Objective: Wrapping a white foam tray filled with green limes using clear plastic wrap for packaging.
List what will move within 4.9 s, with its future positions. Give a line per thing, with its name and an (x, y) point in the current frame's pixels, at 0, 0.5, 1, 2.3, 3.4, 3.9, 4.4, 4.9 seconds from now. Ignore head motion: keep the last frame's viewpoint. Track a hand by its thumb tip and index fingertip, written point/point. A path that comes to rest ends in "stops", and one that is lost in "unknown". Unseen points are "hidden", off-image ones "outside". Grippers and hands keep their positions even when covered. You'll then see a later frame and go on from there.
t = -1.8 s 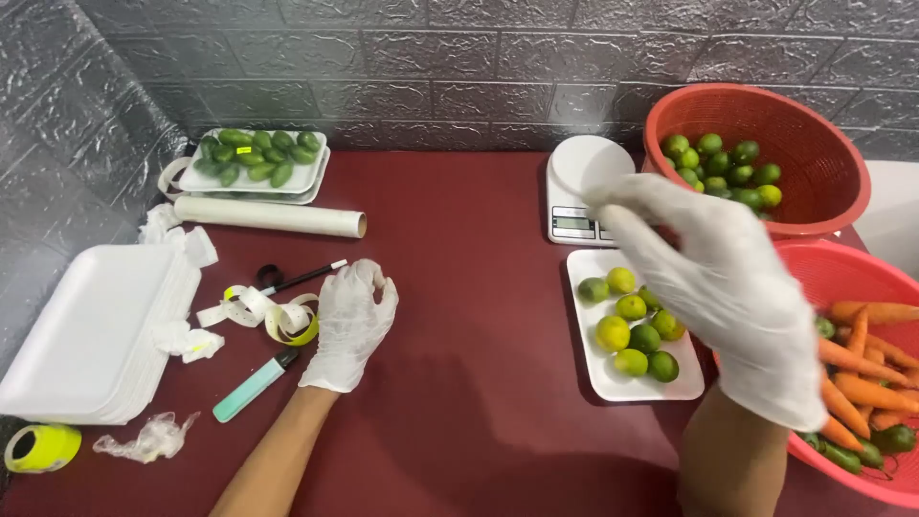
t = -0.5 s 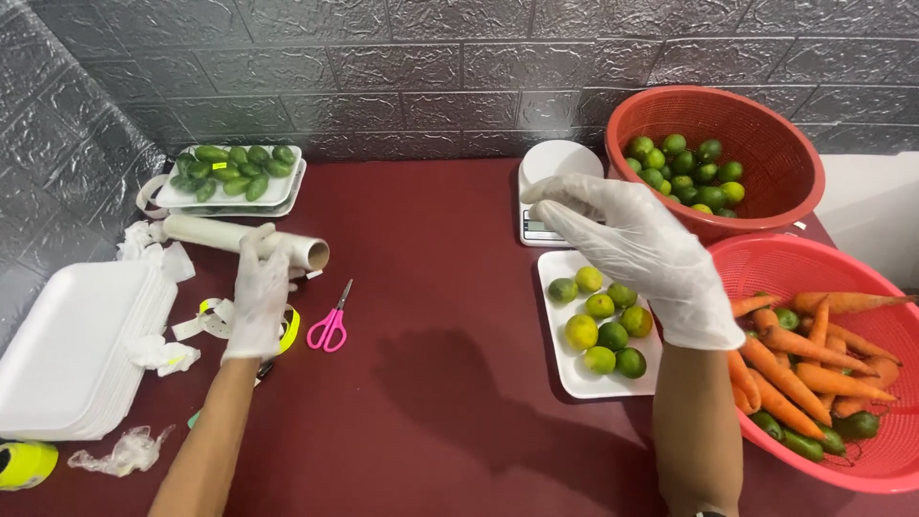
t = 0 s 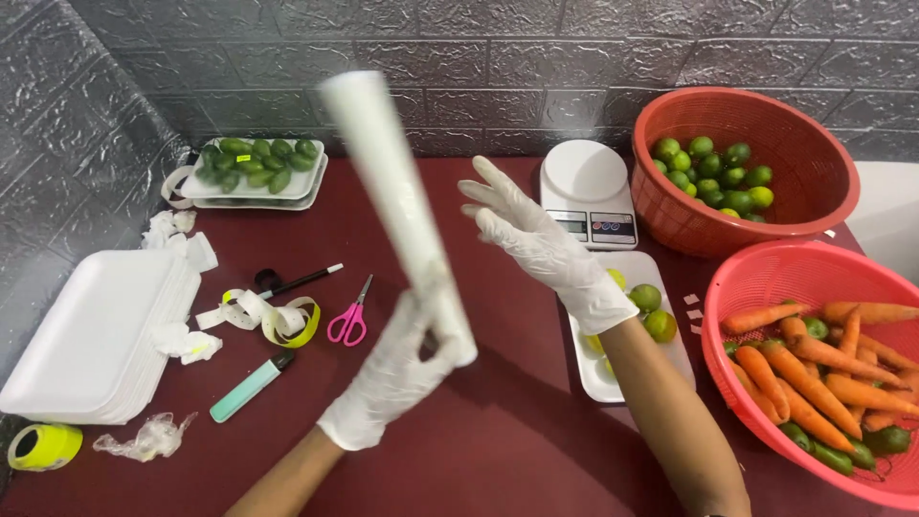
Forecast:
roll of clear plastic wrap: (404, 220) (484, 246) (466, 252) (474, 248) (458, 241) (471, 246) (453, 238) (461, 235)
left hand: (457, 342)/(455, 300) (452, 356)/(460, 269) (449, 317)/(461, 325) (456, 333)/(431, 277) (436, 321)/(409, 275) (445, 323)/(422, 273) (435, 315)/(408, 271) (434, 310)/(410, 269)
right hand: (474, 218)/(478, 161) (491, 192)/(502, 142) (477, 213)/(493, 155) (521, 190)/(522, 135) (512, 186)/(519, 177) (537, 180)/(535, 191) (527, 173)/(511, 159) (522, 180)/(520, 186)

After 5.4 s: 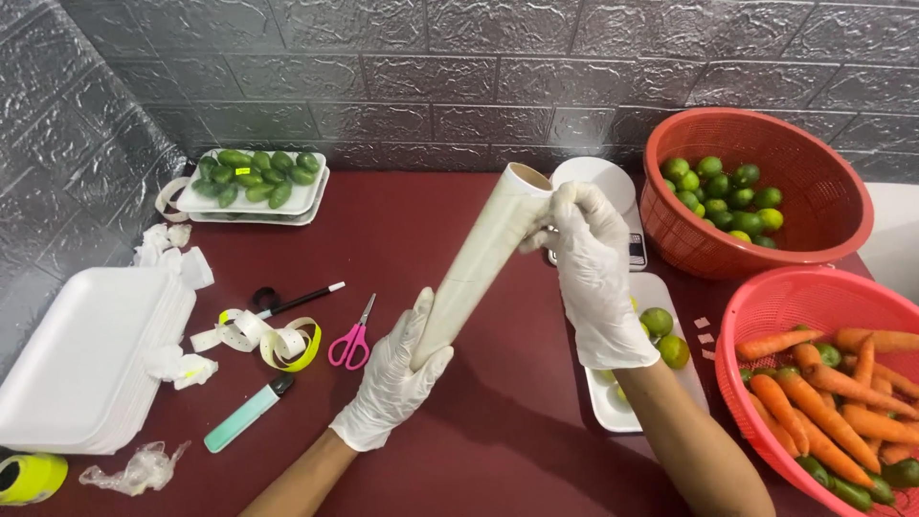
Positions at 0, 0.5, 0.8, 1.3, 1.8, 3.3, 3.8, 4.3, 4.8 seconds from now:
left hand: (449, 348)/(424, 301) (446, 357)/(424, 307) (453, 367)/(437, 305) (441, 359)/(432, 294) (445, 352)/(427, 300) (444, 349)/(424, 296) (444, 341)/(425, 291) (449, 353)/(432, 298) (435, 347)/(418, 289)
right hand: (553, 197)/(554, 222) (551, 194)/(547, 199) (501, 257)/(486, 203) (526, 216)/(487, 198) (526, 206)/(530, 203) (504, 234)/(526, 215) (503, 247)/(504, 246) (466, 262)/(507, 209) (479, 259)/(493, 207)

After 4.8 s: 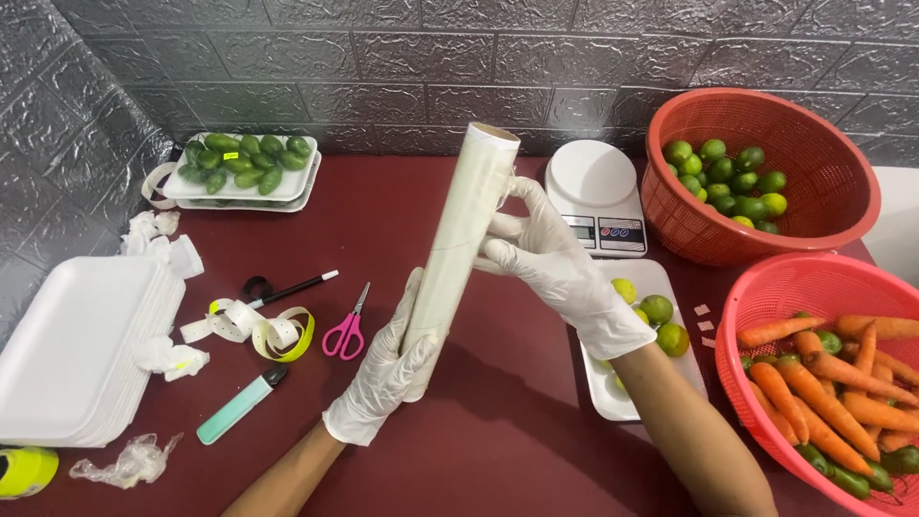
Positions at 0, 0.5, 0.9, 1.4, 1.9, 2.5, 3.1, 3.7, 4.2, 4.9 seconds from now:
roll of clear plastic wrap: (455, 260) (458, 262) (459, 250) (456, 247) (459, 243) (459, 242) (456, 238) (452, 240) (446, 252) (439, 247)
left hand: (431, 338)/(413, 278) (439, 341)/(421, 282) (436, 337)/(414, 284) (431, 329)/(407, 278) (434, 330)/(409, 278) (432, 329)/(409, 279) (435, 330)/(412, 279) (432, 331)/(409, 280) (426, 331)/(406, 280) (413, 327)/(401, 282)
right hand: (476, 249)/(491, 194) (477, 247)/(494, 197) (496, 205)/(502, 214) (499, 203)/(514, 193) (480, 240)/(498, 218) (491, 249)/(489, 256) (457, 272)/(480, 257) (457, 270)/(478, 255) (448, 278)/(478, 258) (409, 298)/(401, 258)

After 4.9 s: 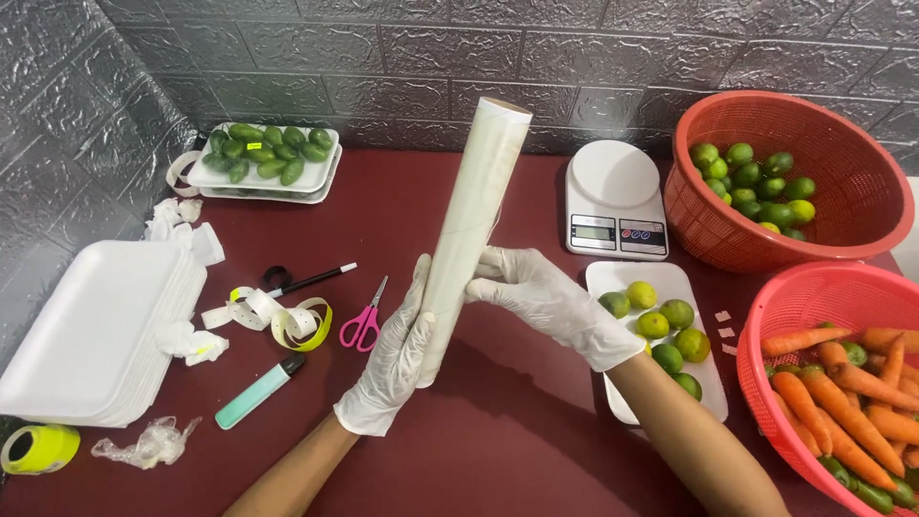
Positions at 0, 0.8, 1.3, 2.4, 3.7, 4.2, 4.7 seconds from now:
roll of clear plastic wrap: (464, 241) (461, 242) (450, 237) (421, 236) (455, 249) (466, 249) (472, 257)
left hand: (435, 321)/(424, 275) (439, 319)/(430, 267) (435, 313)/(412, 256) (432, 314)/(403, 245) (444, 330)/(432, 262) (451, 327)/(432, 262) (451, 331)/(446, 258)
right hand: (435, 291)/(426, 251) (431, 308)/(435, 259) (425, 323)/(428, 247) (427, 323)/(424, 298) (494, 230)/(487, 214) (489, 234)/(494, 241) (516, 213)/(523, 217)

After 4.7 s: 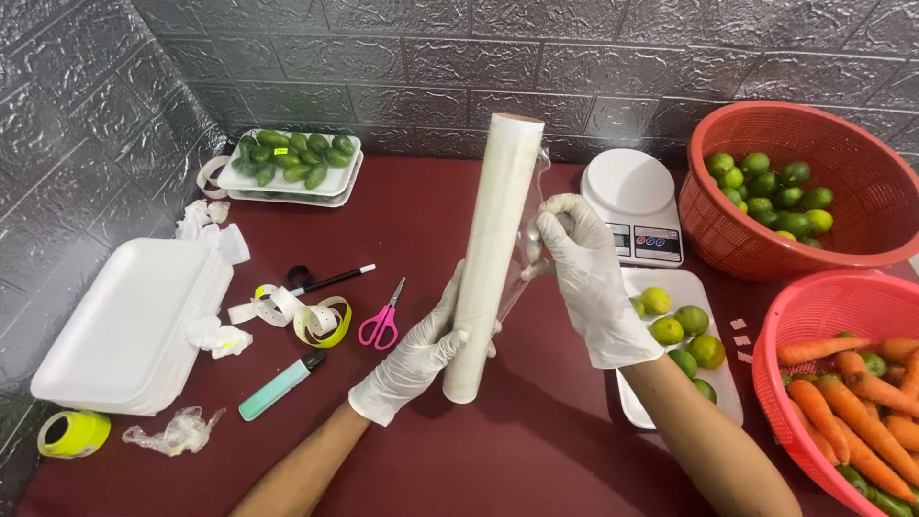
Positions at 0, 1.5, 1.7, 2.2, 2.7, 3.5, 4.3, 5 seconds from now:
roll of clear plastic wrap: (490, 257) (504, 277) (507, 276) (525, 287) (522, 286) (475, 247) (470, 243) (468, 235)
left hand: (469, 328)/(464, 258) (472, 340)/(485, 288) (473, 339)/(485, 287) (481, 352)/(513, 303) (480, 349)/(506, 298) (450, 308)/(461, 265) (445, 304)/(459, 264) (467, 334)/(449, 248)
right hand: (534, 215)/(541, 218) (565, 182)/(562, 197) (599, 175)/(589, 189) (618, 176)/(605, 194) (612, 182)/(599, 199) (499, 224)/(488, 236) (472, 269)/(488, 253) (482, 269)/(487, 244)

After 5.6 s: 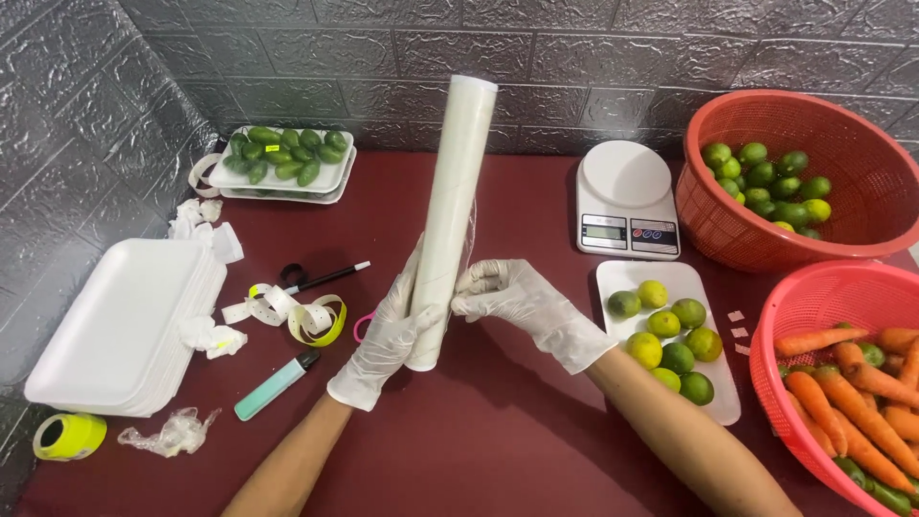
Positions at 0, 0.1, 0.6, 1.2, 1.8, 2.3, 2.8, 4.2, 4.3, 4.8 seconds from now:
roll of clear plastic wrap: (448, 223) (448, 223) (425, 214) (415, 208) (447, 237) (477, 258) (495, 269) (467, 291) (464, 288) (453, 279)
left hand: (444, 303)/(423, 235) (446, 307)/(420, 236) (419, 291)/(413, 241) (415, 281)/(401, 229) (424, 302)/(431, 254) (445, 327)/(455, 270) (470, 337)/(470, 265) (478, 351)/(480, 312) (487, 352)/(484, 307) (471, 351)/(468, 294)
right hand: (452, 310)/(453, 294) (453, 311)/(456, 295) (455, 295)/(457, 275) (430, 330)/(442, 307) (491, 241)/(474, 240) (541, 190)/(528, 206) (574, 199)/(558, 209) (558, 206)/(553, 216) (566, 198)/(554, 206) (584, 184)/(574, 195)

